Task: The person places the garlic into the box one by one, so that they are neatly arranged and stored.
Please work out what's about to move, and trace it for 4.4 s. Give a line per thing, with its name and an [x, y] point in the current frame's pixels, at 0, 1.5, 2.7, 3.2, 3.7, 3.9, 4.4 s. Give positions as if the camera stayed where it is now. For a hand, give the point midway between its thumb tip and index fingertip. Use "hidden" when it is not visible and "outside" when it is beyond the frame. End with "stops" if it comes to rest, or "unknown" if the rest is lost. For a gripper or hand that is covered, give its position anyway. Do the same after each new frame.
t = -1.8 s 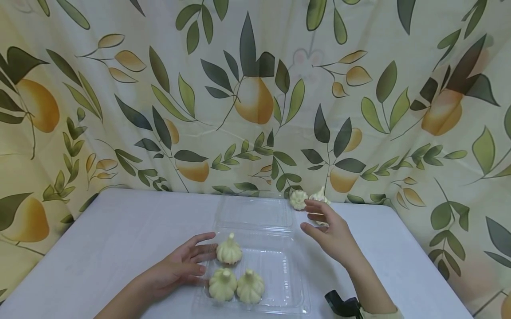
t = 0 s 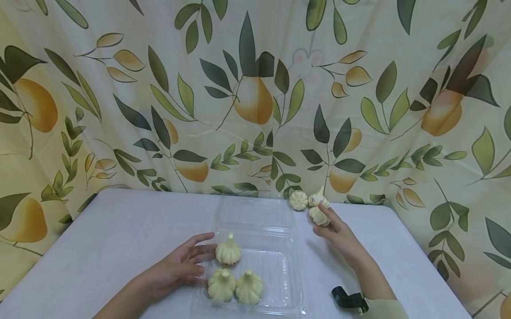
white garlic bulb: [319, 215] [305, 235] [307, 229] [309, 227] [307, 226] [305, 226] [302, 227]
right hand: [324, 216] [309, 230] [313, 224] [314, 221] [312, 221] [311, 221] [308, 222]

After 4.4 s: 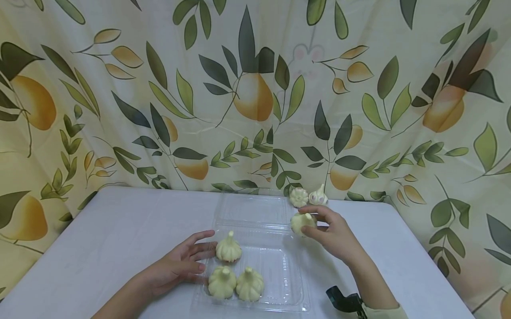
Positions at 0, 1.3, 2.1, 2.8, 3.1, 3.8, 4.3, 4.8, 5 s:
white garlic bulb: [303, 224] [291, 229] [283, 235] [274, 240] [268, 246] [260, 257] [256, 254] stops
right hand: [308, 219] [297, 225] [289, 231] [280, 239] [275, 247] [269, 261] [269, 248] stops

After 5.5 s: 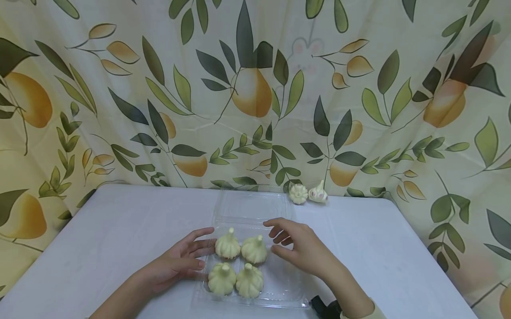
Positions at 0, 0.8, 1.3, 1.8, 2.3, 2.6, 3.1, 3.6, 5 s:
white garlic bulb with purple streaks: [318, 193] [318, 193] [318, 193] [318, 193] [318, 193] [318, 192] [319, 196] [316, 201] [286, 220]
right hand: [277, 236] [304, 212] [315, 206] [325, 204] [333, 196] [335, 192] [329, 189] [327, 197] [298, 218]

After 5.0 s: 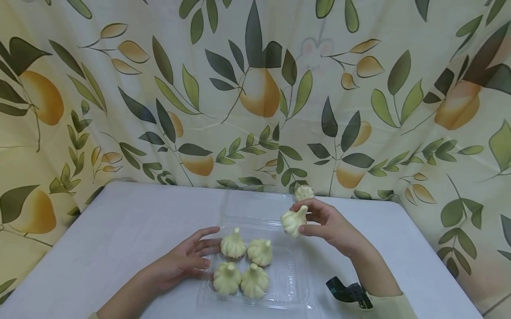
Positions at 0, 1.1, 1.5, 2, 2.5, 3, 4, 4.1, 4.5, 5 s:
white garlic bulb with purple streaks: [294, 222] [282, 248] [282, 252] [281, 259] [283, 285] [278, 287] [285, 286] stops
right hand: [304, 219] [292, 246] [290, 250] [288, 257] [287, 270] [288, 293] [297, 280] [297, 277] [301, 219] [333, 192]

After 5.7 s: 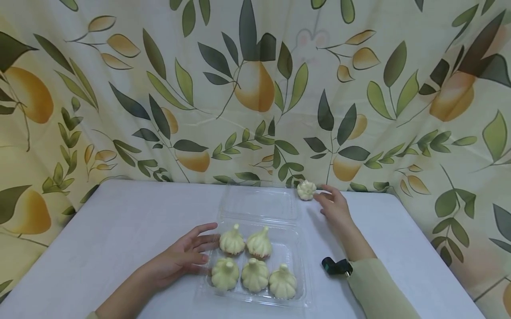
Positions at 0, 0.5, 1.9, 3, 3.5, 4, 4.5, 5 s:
white garlic bulb: [307, 190] [306, 189] [315, 195] [314, 203] [307, 208] [297, 216] [287, 230] [283, 239]
right hand: [327, 189] [317, 188] [321, 192] [320, 199] [312, 205] [301, 214] [290, 229] [285, 239]

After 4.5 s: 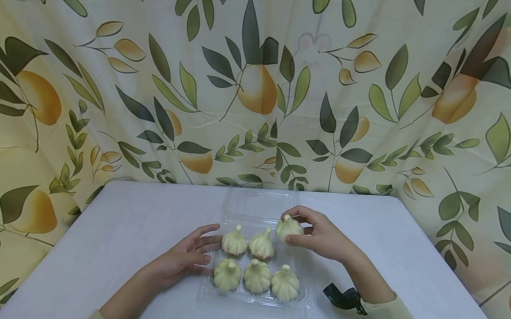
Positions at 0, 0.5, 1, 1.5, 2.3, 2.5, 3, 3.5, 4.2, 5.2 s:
white garlic bulb: [289, 229] [285, 239] [283, 250] [281, 251] [286, 250] stops
clear plastic clamshell box: [260, 252] [260, 252] [260, 252] [260, 252] [260, 252] [260, 252] [262, 250] [264, 242] [264, 242] [262, 251]
right hand: [292, 230] [287, 240] [286, 249] [284, 255] [313, 203] [311, 206] [315, 203] [319, 199] [321, 212] [323, 237]

